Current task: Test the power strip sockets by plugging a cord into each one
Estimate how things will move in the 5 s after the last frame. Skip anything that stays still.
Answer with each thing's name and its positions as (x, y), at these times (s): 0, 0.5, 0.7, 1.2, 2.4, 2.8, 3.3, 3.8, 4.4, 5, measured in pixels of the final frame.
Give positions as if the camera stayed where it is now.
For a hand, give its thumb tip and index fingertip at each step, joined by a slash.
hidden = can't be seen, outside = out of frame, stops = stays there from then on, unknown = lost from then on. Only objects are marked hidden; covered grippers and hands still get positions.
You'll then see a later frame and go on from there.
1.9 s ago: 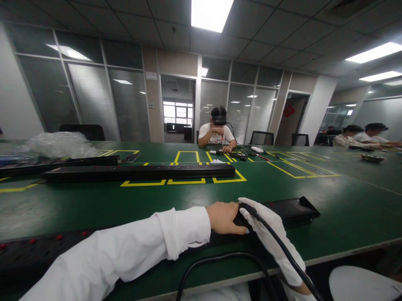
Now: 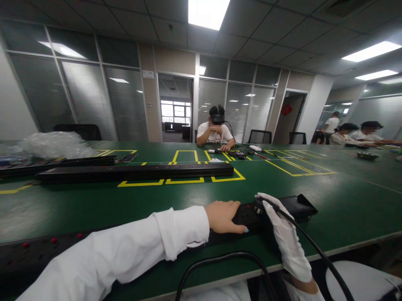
black power cord with plug: (264, 203) (262, 202) (261, 203) (260, 207) (259, 207) (261, 204) (256, 207) (256, 207) (256, 207) (256, 202)
right hand: (266, 204)/(261, 196) (260, 203)/(257, 193) (256, 204)/(256, 193) (253, 208)/(255, 194) (259, 211)/(257, 195) (279, 209)/(266, 198) (233, 164)/(228, 164) unknown

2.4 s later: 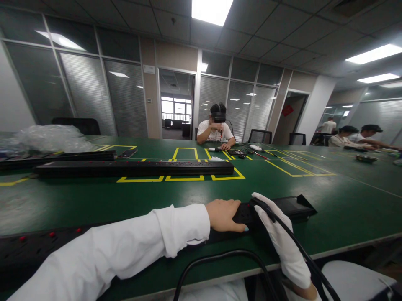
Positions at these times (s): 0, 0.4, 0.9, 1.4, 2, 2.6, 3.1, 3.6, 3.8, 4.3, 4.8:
black power cord with plug: (261, 207) (264, 204) (259, 207) (259, 207) (259, 207) (259, 201) (265, 197) (260, 204) (259, 204) (260, 209) (258, 210)
right hand: (261, 211)/(258, 194) (282, 210)/(269, 198) (236, 163)/(231, 163) unknown

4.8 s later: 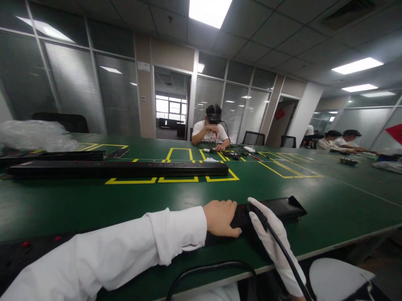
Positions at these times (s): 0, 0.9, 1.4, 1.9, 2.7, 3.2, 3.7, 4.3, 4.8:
black power cord with plug: (257, 213) (245, 216) (244, 215) (244, 215) (245, 214) (246, 215) (245, 214) (247, 218) (246, 211)
right hand: (255, 219)/(255, 200) (243, 216)/(240, 205) (243, 218)/(244, 203) (243, 217)/(243, 201) (242, 216)/(244, 200) (243, 216)/(244, 199) (240, 211)/(237, 202) (240, 208)/(236, 204) (239, 203)/(238, 206)

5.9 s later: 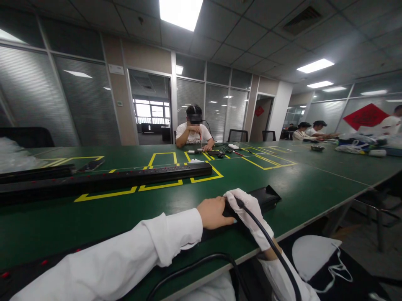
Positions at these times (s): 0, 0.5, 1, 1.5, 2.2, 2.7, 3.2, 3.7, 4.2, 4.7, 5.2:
black power cord with plug: (235, 203) (235, 205) (234, 203) (238, 201) (244, 197) (245, 198) (242, 197) (242, 198) (239, 202) (233, 203) (231, 205)

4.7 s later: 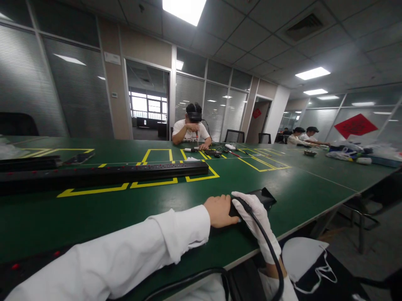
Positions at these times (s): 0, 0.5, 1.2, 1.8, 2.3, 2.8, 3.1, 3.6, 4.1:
right hand: (239, 203)/(236, 193) (241, 209)/(239, 195) (243, 210)/(241, 195) (245, 213)/(245, 196) (245, 213)/(246, 196) (241, 203)/(240, 189) (241, 203)/(239, 189) (242, 207)/(241, 198) (241, 204)/(239, 191)

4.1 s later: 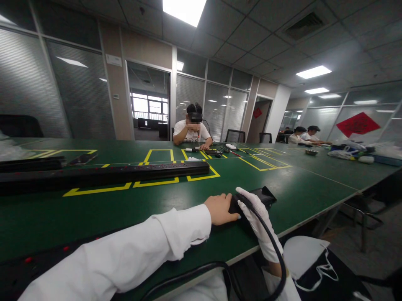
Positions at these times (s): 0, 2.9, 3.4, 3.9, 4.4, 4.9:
black power cord with plug: (241, 199) (256, 192) (248, 193) (246, 195) (244, 195) (248, 192)
left hand: (242, 216)/(232, 199) (246, 219)/(237, 192) stops
right hand: (242, 202)/(240, 189) (260, 196)/(255, 185) (252, 193)/(244, 185) (247, 195)/(242, 187) (244, 194)/(242, 186) (253, 196)/(246, 186)

